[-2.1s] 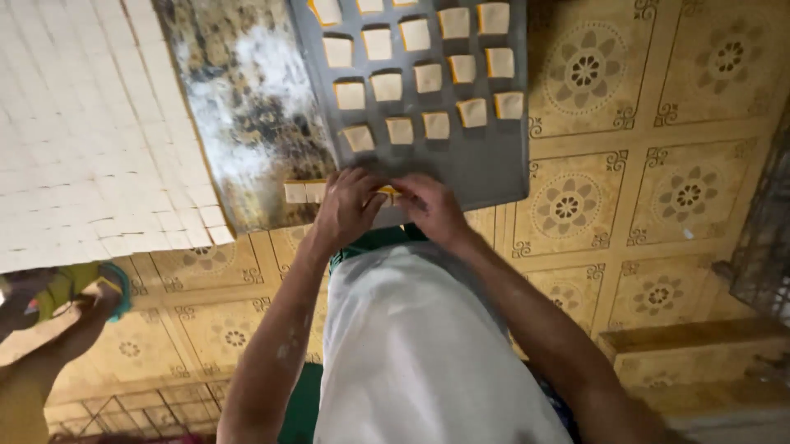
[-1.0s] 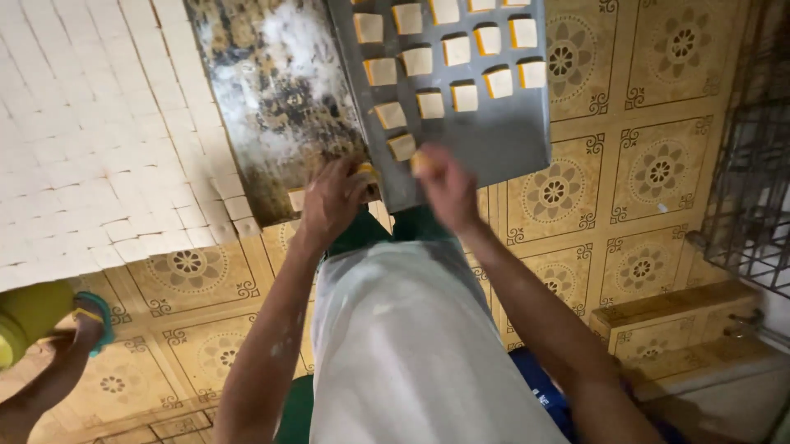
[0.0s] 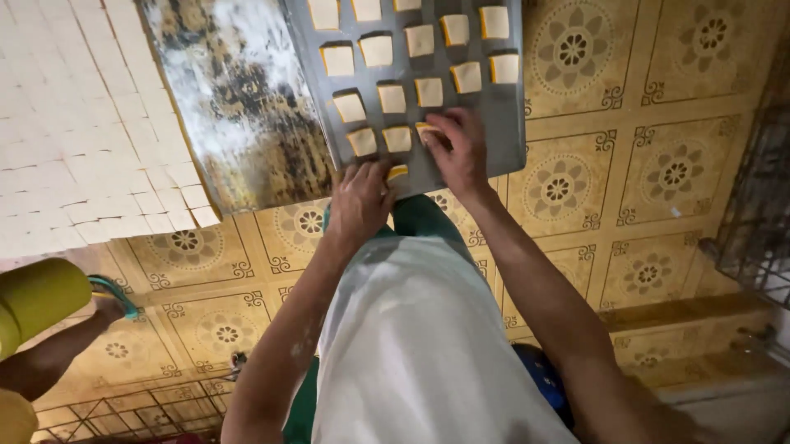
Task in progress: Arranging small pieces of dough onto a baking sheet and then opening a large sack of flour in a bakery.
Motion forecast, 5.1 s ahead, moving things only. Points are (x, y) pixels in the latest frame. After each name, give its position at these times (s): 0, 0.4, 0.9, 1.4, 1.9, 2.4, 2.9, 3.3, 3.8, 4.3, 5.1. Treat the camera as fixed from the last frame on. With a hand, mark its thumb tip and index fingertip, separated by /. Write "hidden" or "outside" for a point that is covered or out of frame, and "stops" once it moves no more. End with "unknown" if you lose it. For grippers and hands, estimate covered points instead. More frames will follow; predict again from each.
short dough strip with orange edge: (393, 174) (404, 174) (428, 172) (405, 168) (372, 183) stops
dough strip with orange edge: hidden hidden hidden hidden hidden hidden outside outside (220, 88) (328, 218) (396, 229)
left hand: (398, 184)/(390, 166) (417, 172)/(413, 155) (439, 175)/(434, 150) (412, 167)/(405, 153) (351, 187)/(328, 170) (51, 42)/(41, 13) outside outside (74, 32)/outside (330, 222)/(325, 195) (400, 230)/(394, 215)
right hand: (425, 134)/(430, 119) (425, 181)/(422, 167) (477, 131)/(476, 109) (512, 123)/(529, 107) (455, 137)/(452, 129) (161, 36)/outside outside outside (213, 89)/(223, 71) (343, 216)/(339, 195) (417, 218)/(412, 201)

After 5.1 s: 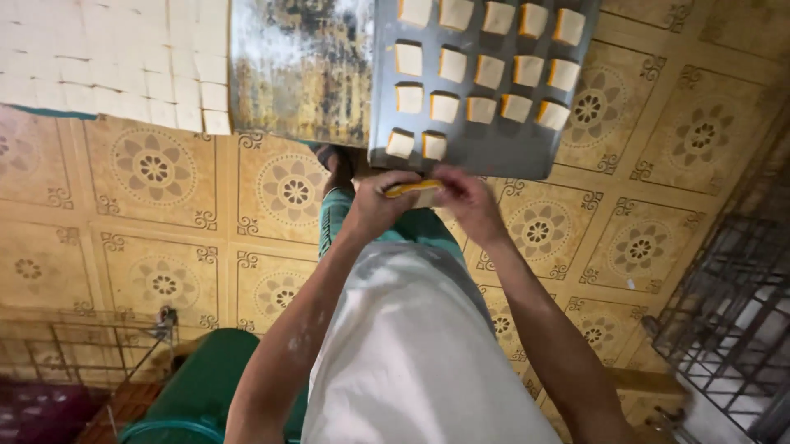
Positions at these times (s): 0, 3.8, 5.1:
grey metal baking tray: (479, 74) outside outside
left hand: (417, 195)/(415, 177) outside outside
right hand: (439, 185)/(440, 166) outside outside

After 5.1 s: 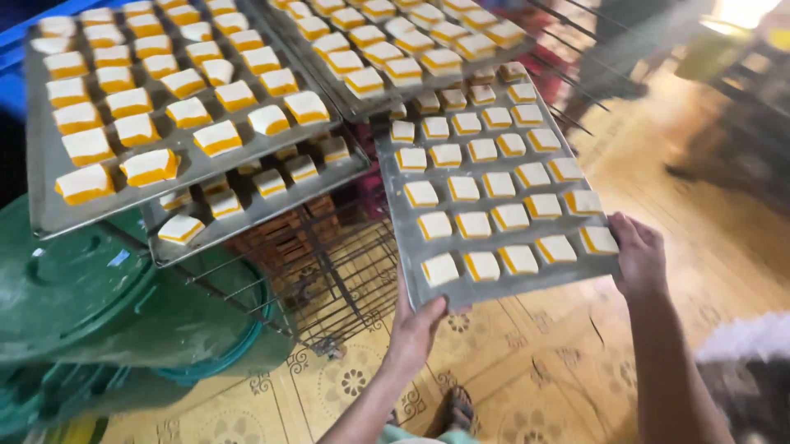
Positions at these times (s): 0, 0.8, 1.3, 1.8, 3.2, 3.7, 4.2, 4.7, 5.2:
grey metal baking tray: (494, 185) (452, 115) hidden hidden hidden hidden hidden hidden hidden
left hand: (444, 301)/(403, 252) (394, 162)/(402, 166) outside outside unknown
right hand: (612, 215)/(607, 234) (531, 105)/(524, 117) (404, 430)/(391, 423) outside unknown

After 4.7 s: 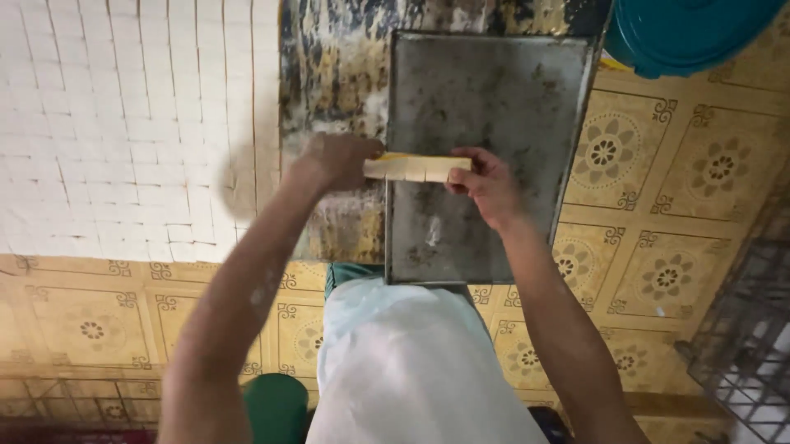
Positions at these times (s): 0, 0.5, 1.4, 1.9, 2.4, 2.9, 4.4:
long dough strip with orange edge: (407, 168) (409, 176) (357, 126) (361, 130) (389, 129) (408, 139) (472, 134)
small dough square: hidden hidden (425, 81) (416, 62) stops
small dough square: hidden hidden hidden (416, 110) (457, 63) stops
left hand: (365, 178)/(384, 154) (444, 183)/(421, 164) (394, 110)/(375, 95) (405, 95)/(402, 93) (430, 112)/(429, 105) (427, 136)/(424, 121) (465, 140)/(455, 130)
right hand: (448, 172)/(455, 152) (463, 165)/(460, 149) (420, 83)/(423, 66) (424, 109)/(421, 96) (450, 119)/(448, 99) (506, 61)/(516, 36) (578, 64)/(589, 46)

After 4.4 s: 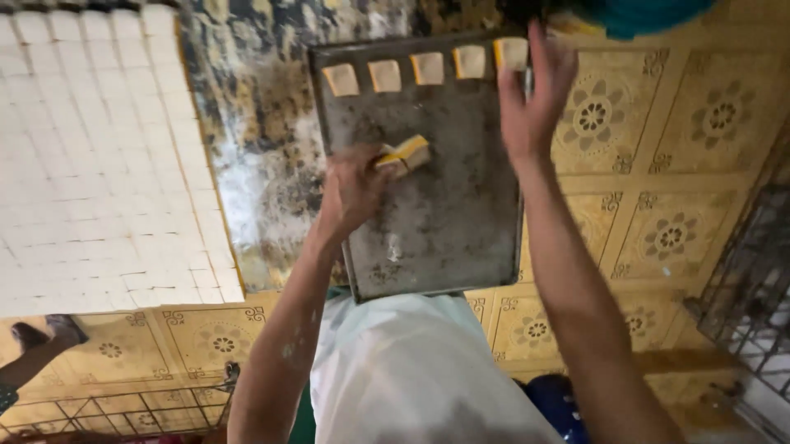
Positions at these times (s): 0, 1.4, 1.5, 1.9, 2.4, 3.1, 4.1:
long dough strip with orange edge: (397, 158) (343, 166) (359, 173) (380, 155) (443, 141) (478, 103) (478, 103)
dough strip with orange edge: hidden hidden hidden hidden hidden (131, 70) (141, 117)
small dough square: hidden hidden hidden (403, 158) (437, 108) stops
left hand: (395, 162)/(386, 149) (327, 178)/(329, 160) (349, 178)/(344, 163) (378, 154)/(374, 145) (427, 157)/(412, 136) (189, 133)/(181, 116) (161, 137)/(147, 111)
right hand: (508, 65)/(515, 45) (371, 123)/(367, 112) (378, 124)/(377, 103) (405, 176)/(409, 160) (454, 143)/(457, 131) (223, 100)/(224, 87) (155, 133)/(167, 102)

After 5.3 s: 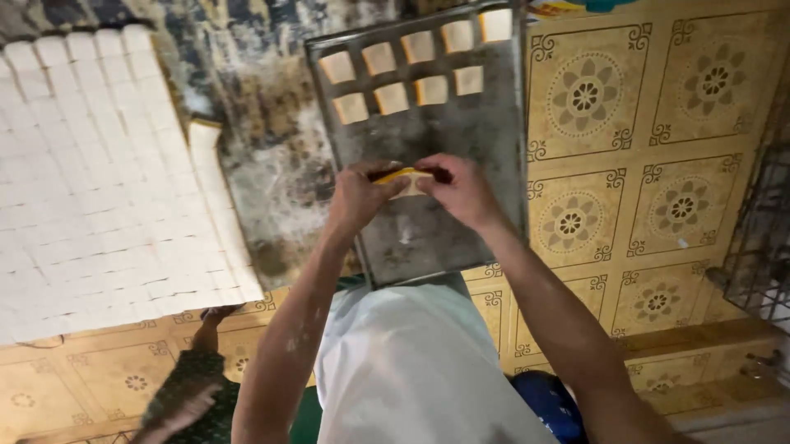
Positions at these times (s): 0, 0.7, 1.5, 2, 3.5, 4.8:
dough strip with orange edge: (402, 180) (407, 172) (363, 183) (382, 167) (432, 128) (432, 128)
dough strip with orange edge: (210, 166) (210, 166) (210, 166) (210, 166) (218, 200) (418, 182)
left hand: (409, 181)/(398, 166) (412, 178)/(402, 161) (356, 185)/(354, 172) (385, 175)/(370, 158) (180, 218)/(175, 197) (421, 180)/(407, 170)
right hand: (416, 185)/(414, 168) (468, 130)/(468, 115) (362, 195)/(356, 180) (392, 163)/(394, 147) (192, 213)/(188, 173) (449, 197)/(443, 185)

